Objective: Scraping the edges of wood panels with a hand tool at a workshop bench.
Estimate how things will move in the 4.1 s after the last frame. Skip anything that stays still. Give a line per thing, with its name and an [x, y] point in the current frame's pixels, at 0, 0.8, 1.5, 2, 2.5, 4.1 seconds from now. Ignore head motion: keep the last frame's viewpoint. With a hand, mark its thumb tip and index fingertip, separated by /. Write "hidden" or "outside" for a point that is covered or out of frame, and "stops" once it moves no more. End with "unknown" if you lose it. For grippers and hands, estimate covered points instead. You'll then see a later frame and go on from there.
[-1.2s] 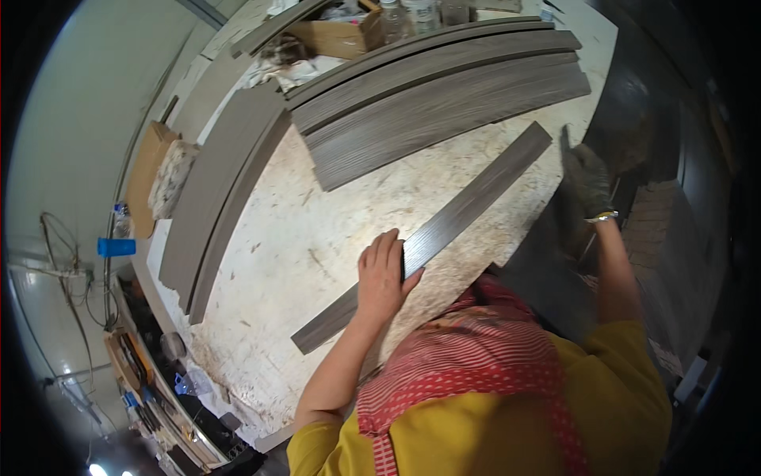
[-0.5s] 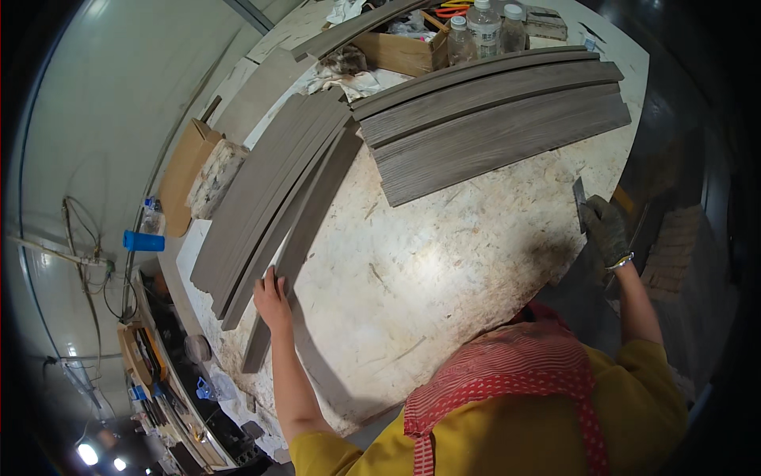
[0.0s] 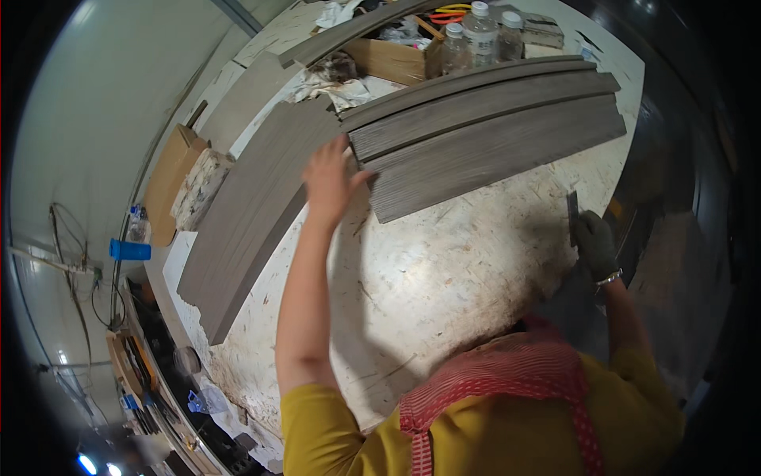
grey wood-grain panel strip: [507, 162] [543, 244] [520, 258] [524, 252] [520, 251] [502, 259]
flat metal scraper blade: [573, 217] [489, 263] hidden hidden hidden [457, 294]
left hand: [364, 171]/[345, 143] [438, 329]/[412, 297] [412, 357]/[397, 329] [396, 357]/[385, 328] [389, 360]/[378, 329] [370, 353]/[376, 353]
right hand: [575, 222]/[575, 229] [504, 280]/[503, 271] [546, 258]/[544, 248] [598, 218]/[592, 202] [627, 178]/[626, 165] [507, 276]/[506, 266]

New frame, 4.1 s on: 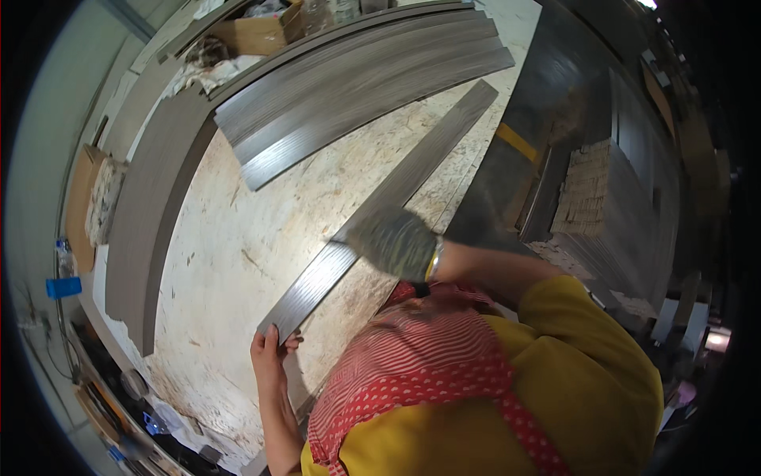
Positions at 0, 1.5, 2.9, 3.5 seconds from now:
grey wood-grain panel strip: [386, 200] [245, 225] [153, 239] [153, 239]
grey wood-grain panel strip: [378, 105] [378, 105] [403, 112] [416, 158]
flat metal scraper blade: [341, 243] [507, 125] [424, 150] [316, 267]
left hand: [272, 325]/[281, 325] [240, 310]/[205, 291] [288, 197]/[264, 165] [328, 276]/[279, 249]
right hand: [392, 214]/[388, 204] [509, 129]/[510, 136] [433, 155]/[438, 161] [342, 262]/[343, 259]

